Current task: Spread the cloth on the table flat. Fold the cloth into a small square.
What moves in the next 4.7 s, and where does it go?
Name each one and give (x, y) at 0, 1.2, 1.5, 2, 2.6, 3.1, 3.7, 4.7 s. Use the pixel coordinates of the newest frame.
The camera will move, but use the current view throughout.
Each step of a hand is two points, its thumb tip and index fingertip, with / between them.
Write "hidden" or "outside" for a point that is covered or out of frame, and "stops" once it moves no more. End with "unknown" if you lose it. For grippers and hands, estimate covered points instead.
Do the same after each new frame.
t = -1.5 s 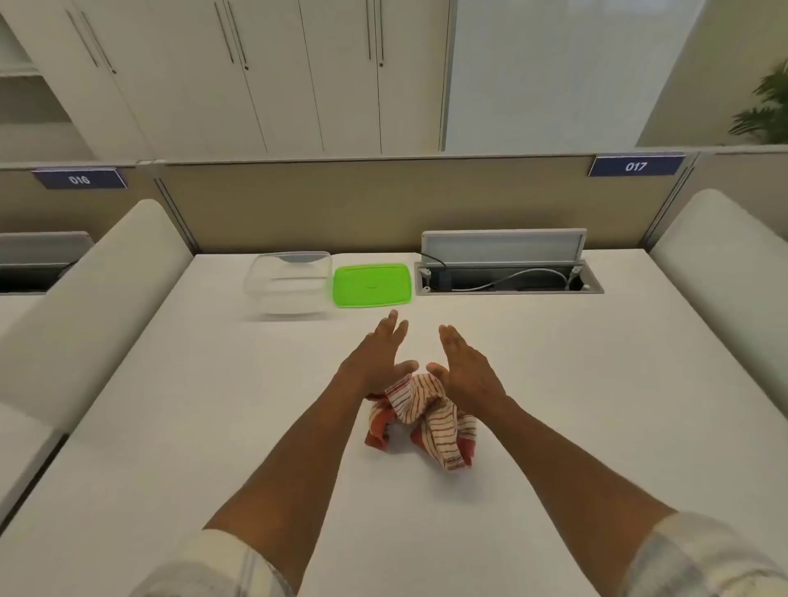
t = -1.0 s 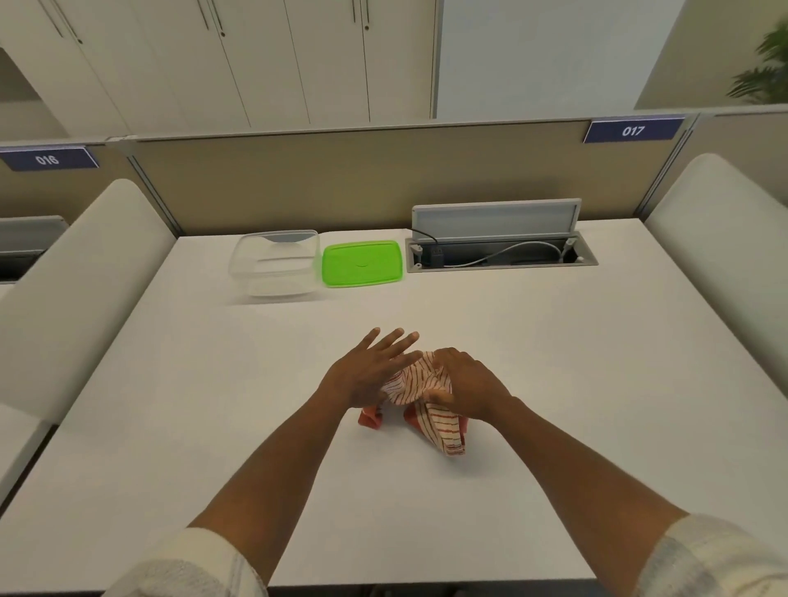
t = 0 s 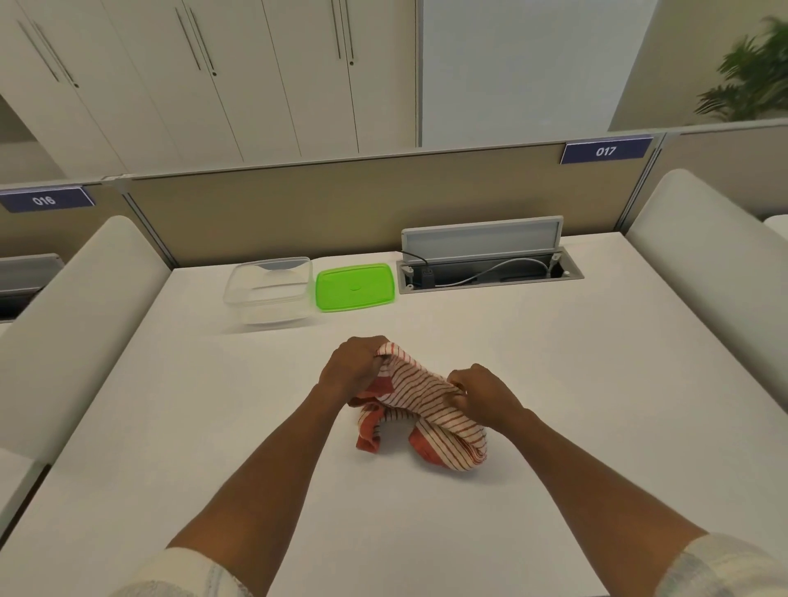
red and white striped cloth: (419, 401) (412, 288) (418, 251) (419, 360) (425, 386) (419, 374) (416, 382) (412, 372)
left hand: (376, 357)/(388, 353) (288, 197)/(303, 198) (292, 209)/(296, 201) (309, 381)/(302, 373) (316, 357)/(312, 356) (327, 330)/(323, 328) (338, 338)/(321, 336) (323, 322)/(317, 317)
right hand: (449, 400)/(455, 399) (538, 188)/(533, 197) (566, 177)/(560, 179) (565, 382)/(562, 376) (538, 342)/(539, 345) (516, 319)/(518, 323) (395, 350)/(397, 336) (324, 390)/(319, 381)

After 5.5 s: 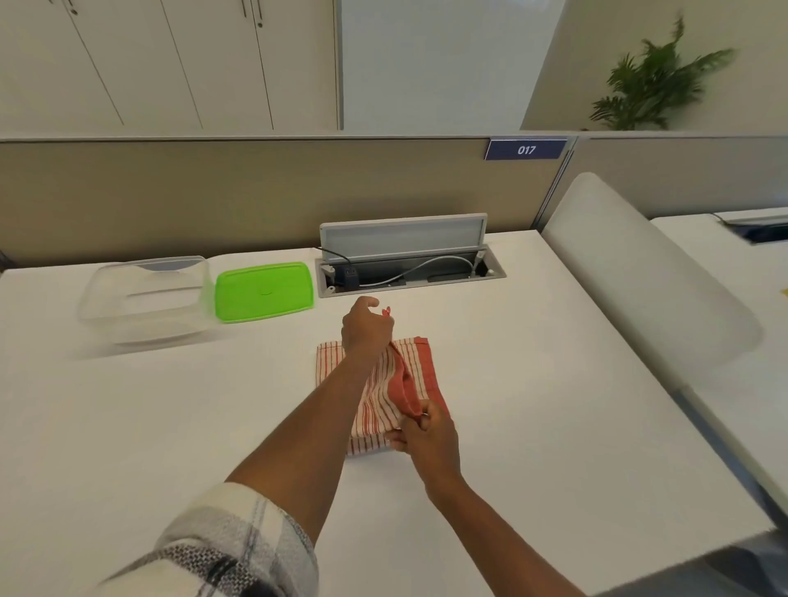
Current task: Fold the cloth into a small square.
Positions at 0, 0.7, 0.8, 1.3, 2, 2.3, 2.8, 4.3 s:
left hand: (388, 318)/(378, 304) (415, 363)/(423, 345) (413, 368)/(424, 349) (386, 444)/(368, 403) (347, 475)/(349, 443) (341, 471)/(349, 441) (343, 444)/(344, 433) (358, 432)/(340, 407)
right hand: (403, 409)/(404, 403) (456, 439)/(464, 425) (461, 438)/(472, 420) (433, 456)/(435, 413) (440, 458)/(429, 425) (447, 447)/(435, 434) (448, 464)/(442, 449) (446, 385)/(438, 383)

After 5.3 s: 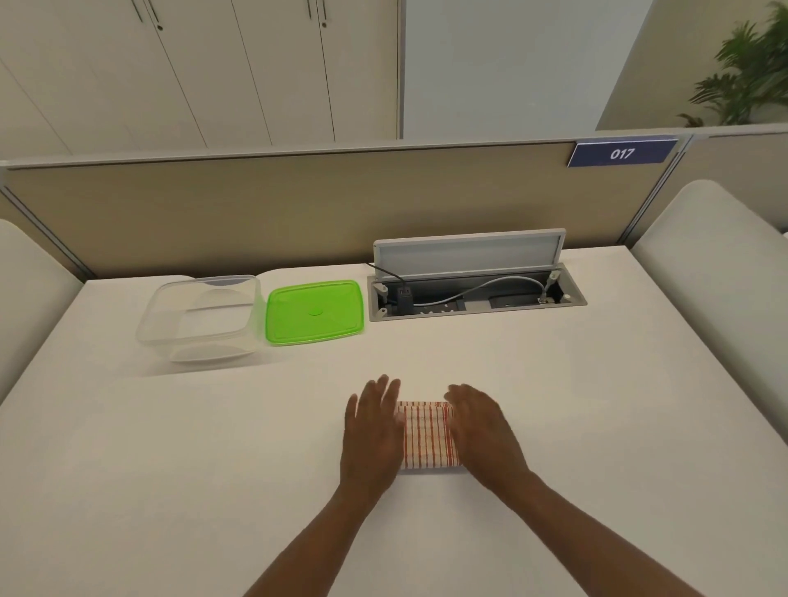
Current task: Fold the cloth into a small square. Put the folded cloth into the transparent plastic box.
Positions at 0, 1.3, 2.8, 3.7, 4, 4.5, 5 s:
red and white striped cloth: (426, 434) (429, 437) (373, 451) (222, 316) (204, 292) (204, 307) (217, 318)
left hand: (400, 416)/(397, 386) (387, 433)/(363, 429) (312, 465)/(304, 456) (152, 313)/(143, 307) (141, 286)/(132, 282) (158, 296)/(144, 293) (169, 302)/(160, 300)
right hand: (447, 426)/(448, 399) (480, 444)/(503, 435) (436, 458)/(434, 456) (265, 307)/(270, 308) (237, 282)/(246, 289) (225, 282)/(242, 295) (235, 291)/(253, 298)

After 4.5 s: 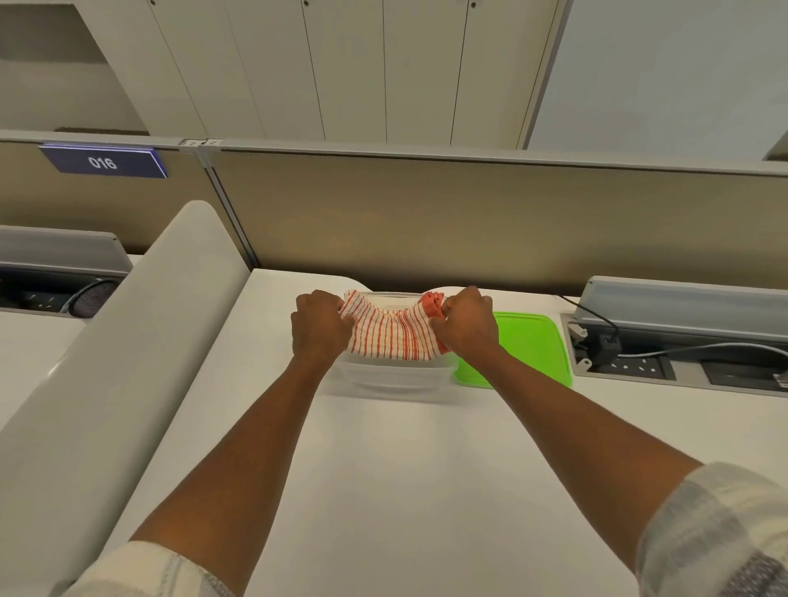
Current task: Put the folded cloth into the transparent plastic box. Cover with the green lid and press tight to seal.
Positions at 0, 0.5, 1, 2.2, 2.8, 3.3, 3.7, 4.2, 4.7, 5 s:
red and white striped cloth: (392, 330) (398, 342) (398, 346) (400, 355) stops
green plastic lid: (515, 350) (515, 350) (515, 350) (515, 350) (515, 350) (520, 354) (566, 353) (540, 310) (440, 321) (404, 332)
left hand: (357, 314)/(338, 307) (363, 321)/(347, 314) (362, 344)/(346, 331) (464, 356)/(471, 346) (492, 389)/(504, 380) (493, 387)/(508, 376) (515, 387)/(542, 377) (485, 313)/(466, 296) (386, 318)/(377, 305) (366, 325)/(338, 306)
right hand: (433, 311)/(447, 329) (437, 321)/(450, 330) (442, 336)/(453, 331) (488, 340)/(495, 309) (569, 381)/(562, 361) (602, 392)/(581, 370) (647, 376)/(633, 360) (641, 329)/(645, 332) (514, 318)/(523, 297) (456, 334)/(471, 316)

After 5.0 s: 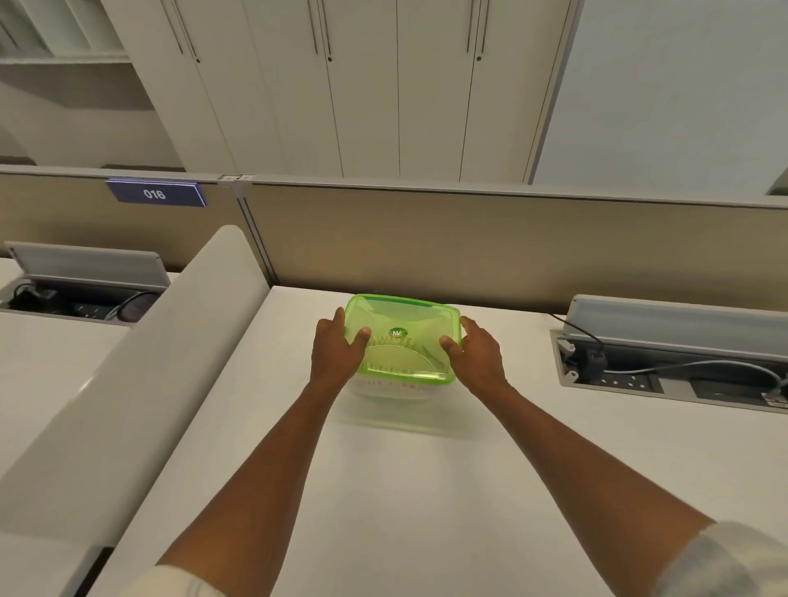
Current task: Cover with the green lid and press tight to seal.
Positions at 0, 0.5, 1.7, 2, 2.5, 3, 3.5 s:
left hand: (365, 330)/(342, 315) (361, 336)/(336, 330) (361, 335)/(346, 310) (362, 335)/(347, 310) (393, 333)/(383, 305) (399, 341)/(388, 315) (402, 342)/(389, 316)
right hand: (444, 339)/(458, 324) (432, 345)/(445, 335) (439, 347)/(444, 318) (439, 346)/(444, 317) (417, 333)/(432, 308) (412, 342)/(425, 318) (413, 344)/(426, 321)

